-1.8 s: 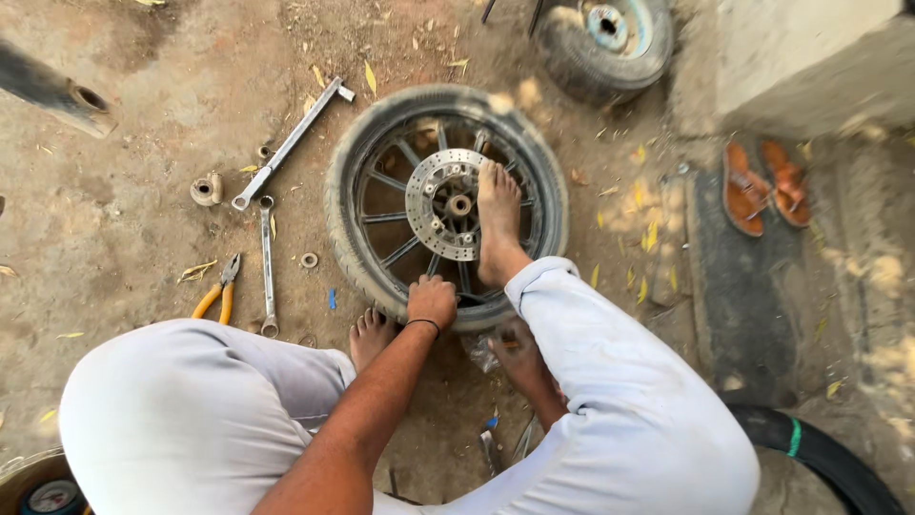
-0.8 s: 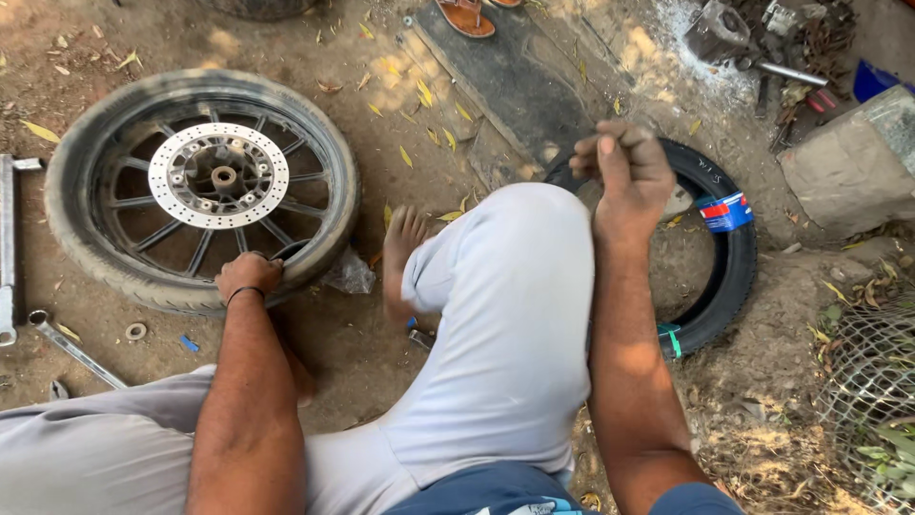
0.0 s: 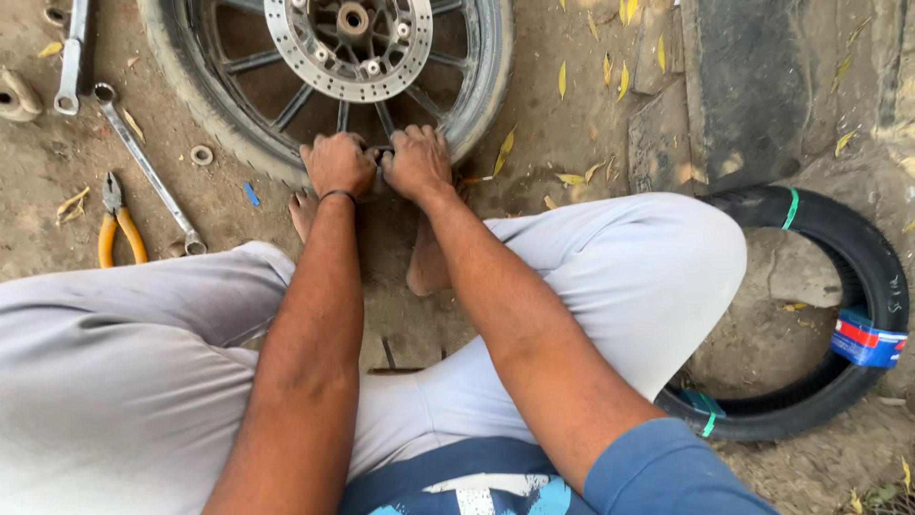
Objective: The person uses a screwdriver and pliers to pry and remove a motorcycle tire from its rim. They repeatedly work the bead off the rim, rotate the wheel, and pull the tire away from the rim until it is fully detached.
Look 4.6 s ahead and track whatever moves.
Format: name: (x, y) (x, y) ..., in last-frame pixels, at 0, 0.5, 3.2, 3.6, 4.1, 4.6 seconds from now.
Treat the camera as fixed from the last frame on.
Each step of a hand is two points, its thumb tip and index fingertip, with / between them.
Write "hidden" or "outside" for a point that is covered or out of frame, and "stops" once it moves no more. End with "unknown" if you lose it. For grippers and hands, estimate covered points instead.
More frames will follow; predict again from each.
motorcycle wheel with worn tire: (332, 50) (332, 56) (492, 19) outside outside outside
right hand: (380, 150)/(392, 138) (371, 146)/(383, 143) (498, 14)/(488, 26) (502, 9)/(492, 14) outside (522, 26)/(516, 16)

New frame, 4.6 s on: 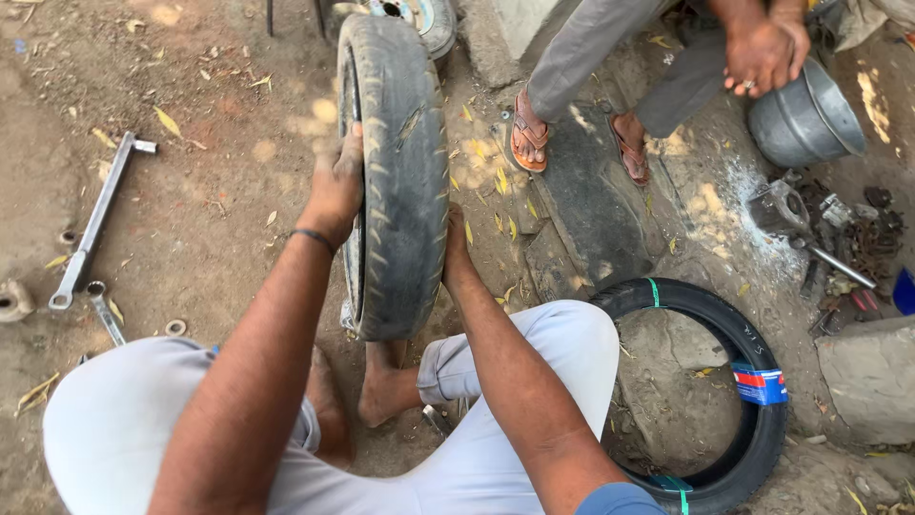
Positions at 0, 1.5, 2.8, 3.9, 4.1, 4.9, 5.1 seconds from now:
motorcycle wheel with worn tire: (395, 179) (426, 200) (428, 196) (423, 216) (435, 226) (424, 235) (427, 236)
left hand: (356, 115)/(385, 134) (436, 188)/(441, 200) (439, 196)/(443, 214) (415, 159)/(426, 178) (451, 186)/(469, 205) (414, 187)/(445, 206) (435, 189)/(454, 198)
right hand: (428, 207)/(423, 203) (461, 228)/(454, 211) (469, 225)/(459, 208) (466, 217)/(440, 208) (483, 230)/(460, 219) (476, 221)/(459, 210) (469, 225)/(448, 212)

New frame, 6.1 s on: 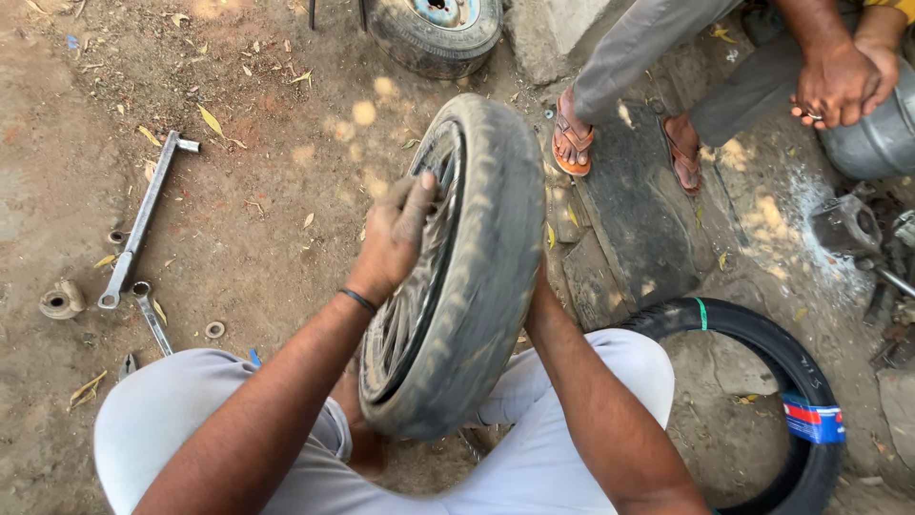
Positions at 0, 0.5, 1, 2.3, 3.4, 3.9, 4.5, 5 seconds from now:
motorcycle wheel with worn tire: (455, 266) (427, 278) (436, 263) (437, 275) (465, 243) (461, 241) (407, 267) (409, 282)
left hand: (428, 179)/(443, 208) (399, 131)/(430, 155) (419, 140)/(436, 147) (427, 171)/(453, 183) (492, 203)/(495, 198) (445, 173)/(464, 204) (375, 129)/(406, 148) (360, 134)/(412, 137)
right hand: (516, 213)/(488, 200) (488, 239)/(456, 233) (503, 244)/(464, 240) (543, 202)/(499, 191) (516, 203)/(495, 186) (553, 163)/(507, 155) (445, 275)/(433, 278) (445, 361)/(421, 304)

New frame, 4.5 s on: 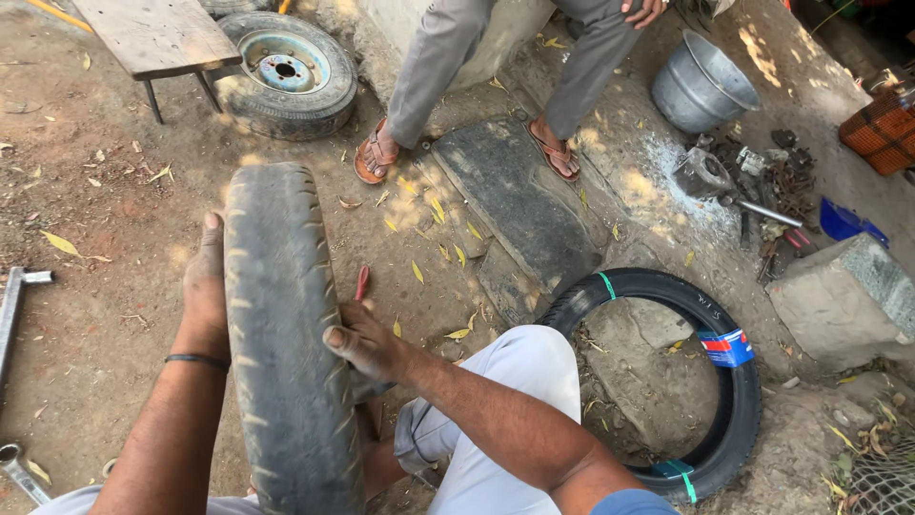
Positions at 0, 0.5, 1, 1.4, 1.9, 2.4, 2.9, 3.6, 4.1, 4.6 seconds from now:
motorcycle wheel with worn tire: (290, 340) (281, 358) (326, 303) (339, 310) (332, 313) (353, 335) (329, 354) (312, 279) (326, 277) (334, 299)
left hand: (207, 218)/(258, 224) (188, 228)/(254, 214) (246, 216)/(296, 213) (282, 225)/(321, 223) (273, 230)/(319, 225) (322, 249)/(344, 258) (275, 230)/(316, 239) (276, 222)/(288, 255) (314, 195)/(312, 192) (327, 260)/(342, 290)
right hand: (329, 336)/(329, 341) (326, 428)/(302, 376) (363, 289)/(323, 298) (378, 224)/(339, 238) (384, 246)/(342, 261) (405, 209)/(362, 227) (397, 196)/(346, 214) (401, 218)/(361, 215) (399, 239)/(365, 240) (375, 227)/(347, 235)

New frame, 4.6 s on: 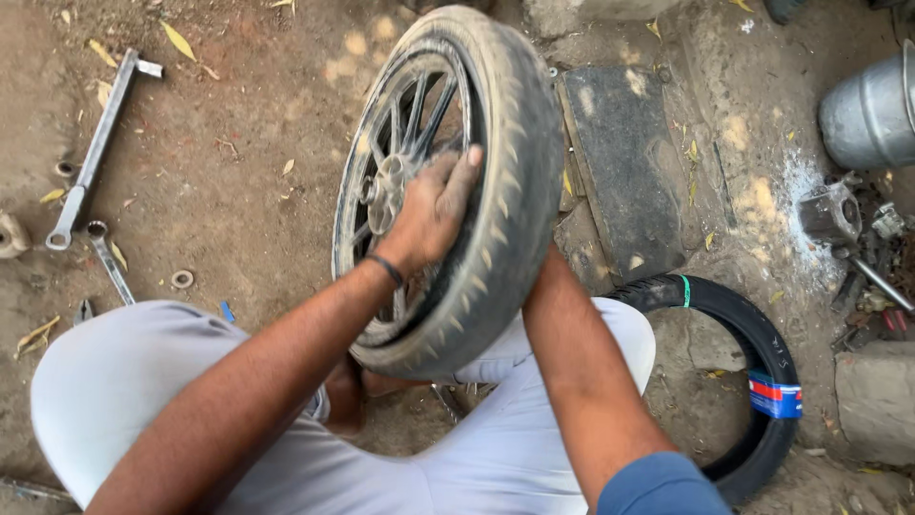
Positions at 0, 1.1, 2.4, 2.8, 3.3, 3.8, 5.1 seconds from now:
motorcycle wheel with worn tire: (448, 193) (446, 211) (447, 221) (448, 210) (455, 169) (464, 135) (416, 136)
left hand: (476, 150)/(467, 187) (476, 201)/(480, 201) (485, 222)/(488, 250) (474, 194)/(472, 233) (395, 112)/(402, 144) (380, 190)/(398, 189) (407, 122)/(410, 140)
right hand: (510, 134)/(472, 133) (521, 129)/(487, 131) (506, 130)/(478, 141) (496, 129)/(470, 141) (512, 249)/(488, 237) (450, 224)/(451, 192) (416, 223)/(417, 195)

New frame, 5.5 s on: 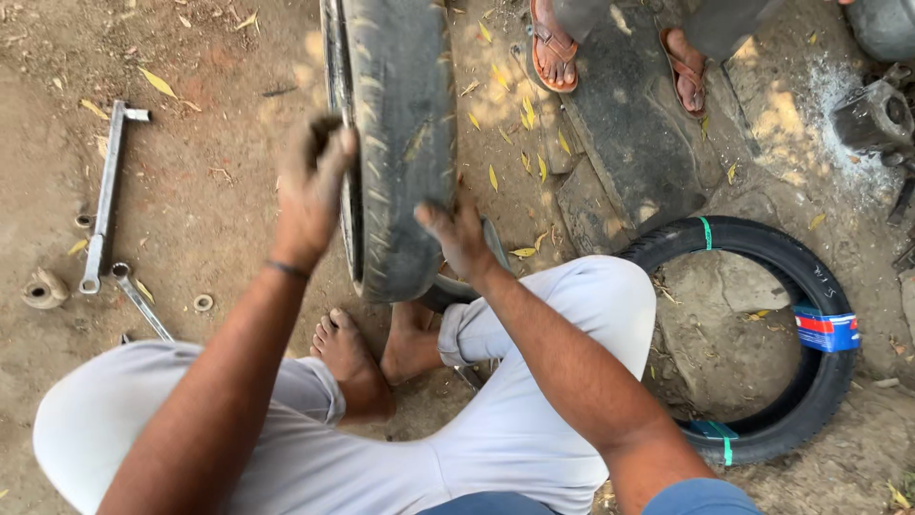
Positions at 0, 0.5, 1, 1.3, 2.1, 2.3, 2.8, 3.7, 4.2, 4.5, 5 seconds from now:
motorcycle wheel with worn tire: (393, 129) (384, 152) (385, 160) (398, 143) (398, 189) (407, 198) (396, 197) (426, 201) (399, 141) (406, 141) (400, 158)
left hand: (351, 135)/(350, 121) (328, 178)/(354, 190) (314, 103)/(336, 104) (363, 162)/(373, 173) (302, 127)/(348, 157) (348, 143)/(379, 164) (338, 142)/(335, 142) (409, 187)/(387, 149) (380, 135)/(348, 127) (395, 161)/(385, 184) (353, 155)/(372, 193)
right hand: (416, 206)/(416, 176) (396, 220)/(393, 198) (433, 148)/(411, 134) (425, 154)/(427, 138) (473, 138)/(421, 146) (445, 165)/(390, 182) (456, 184)/(420, 180) (468, 201)/(442, 194) (478, 183)/(459, 172) (482, 176)/(460, 171) (472, 175)/(440, 169)

